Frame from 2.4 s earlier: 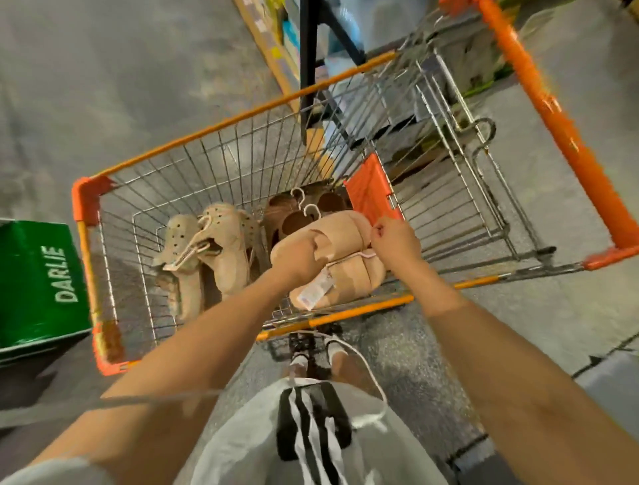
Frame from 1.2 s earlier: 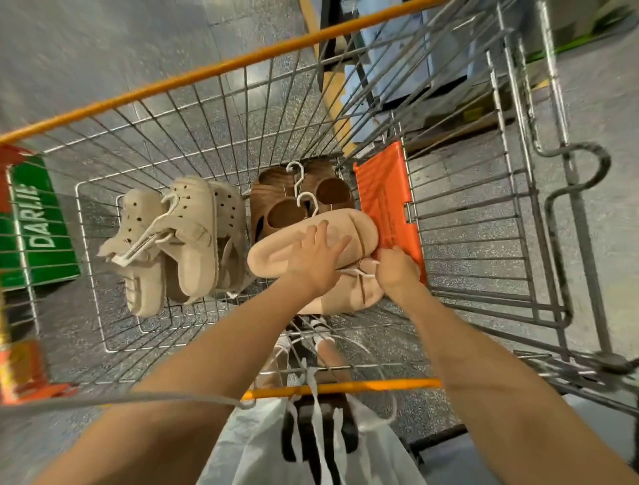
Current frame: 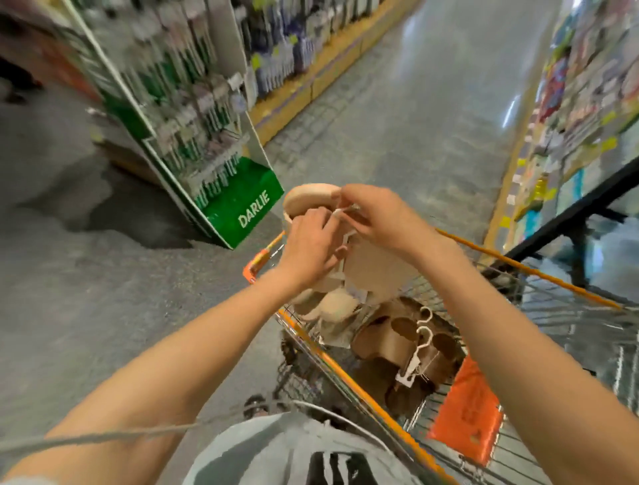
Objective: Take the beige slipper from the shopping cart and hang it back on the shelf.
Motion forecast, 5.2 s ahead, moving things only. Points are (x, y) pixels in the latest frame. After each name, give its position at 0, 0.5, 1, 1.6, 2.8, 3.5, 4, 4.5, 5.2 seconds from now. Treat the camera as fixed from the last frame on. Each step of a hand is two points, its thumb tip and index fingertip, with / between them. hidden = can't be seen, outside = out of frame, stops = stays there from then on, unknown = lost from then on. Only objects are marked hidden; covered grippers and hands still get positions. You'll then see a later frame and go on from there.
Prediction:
pair of beige slippers: (347, 245) (61, 273) outside outside hidden hidden hidden hidden hidden
left hand: (343, 254)/(332, 225) (34, 266)/(25, 263) outside unknown
right hand: (338, 214)/(342, 211) outside outside unknown

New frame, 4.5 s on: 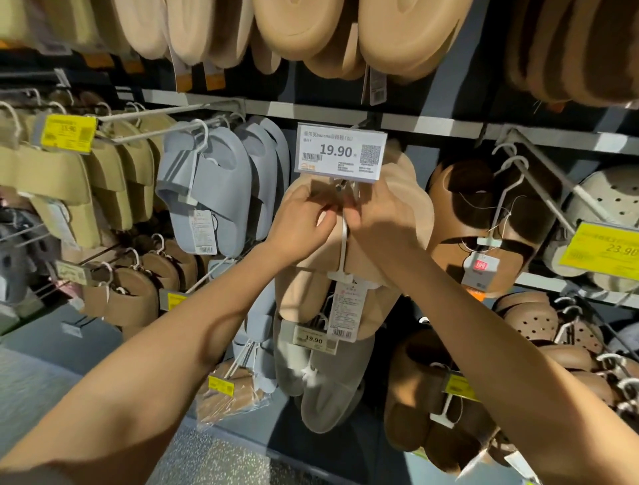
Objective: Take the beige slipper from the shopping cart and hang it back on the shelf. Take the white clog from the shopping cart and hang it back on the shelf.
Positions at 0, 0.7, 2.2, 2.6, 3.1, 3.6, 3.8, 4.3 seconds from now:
pair of beige slippers: (344, 258) (336, 247) stops
left hand: (330, 208)/(335, 209) (109, 305)/(102, 309) unknown
right hand: (351, 200)/(359, 203) (134, 282)/(153, 275) unknown

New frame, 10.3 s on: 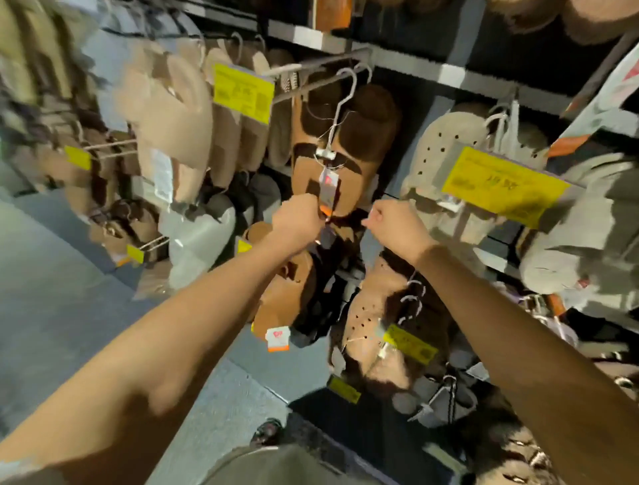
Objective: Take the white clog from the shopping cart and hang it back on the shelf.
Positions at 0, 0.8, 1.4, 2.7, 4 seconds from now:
left hand: (323, 216)/(312, 212) outside outside outside outside
right hand: (365, 215)/(373, 224) outside outside outside outside

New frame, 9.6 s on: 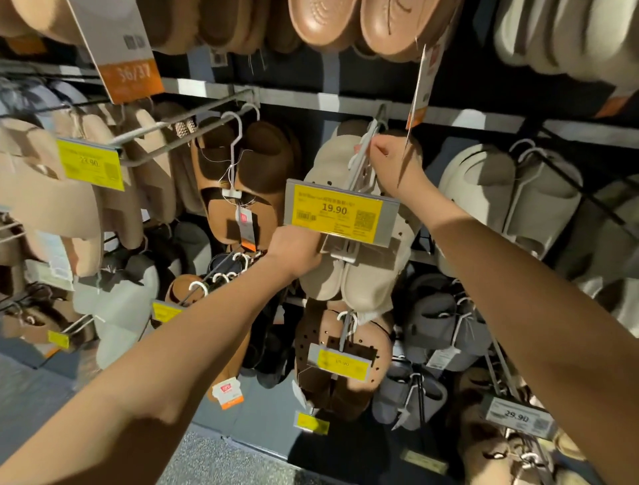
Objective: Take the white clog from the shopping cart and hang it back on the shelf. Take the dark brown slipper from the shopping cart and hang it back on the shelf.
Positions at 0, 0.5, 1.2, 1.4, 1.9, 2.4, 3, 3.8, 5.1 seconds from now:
left hand: (319, 243)/(320, 235) (282, 264)/(276, 241) outside outside unknown
right hand: (370, 144)/(364, 160) (338, 238)/(352, 221) outside outside outside unknown

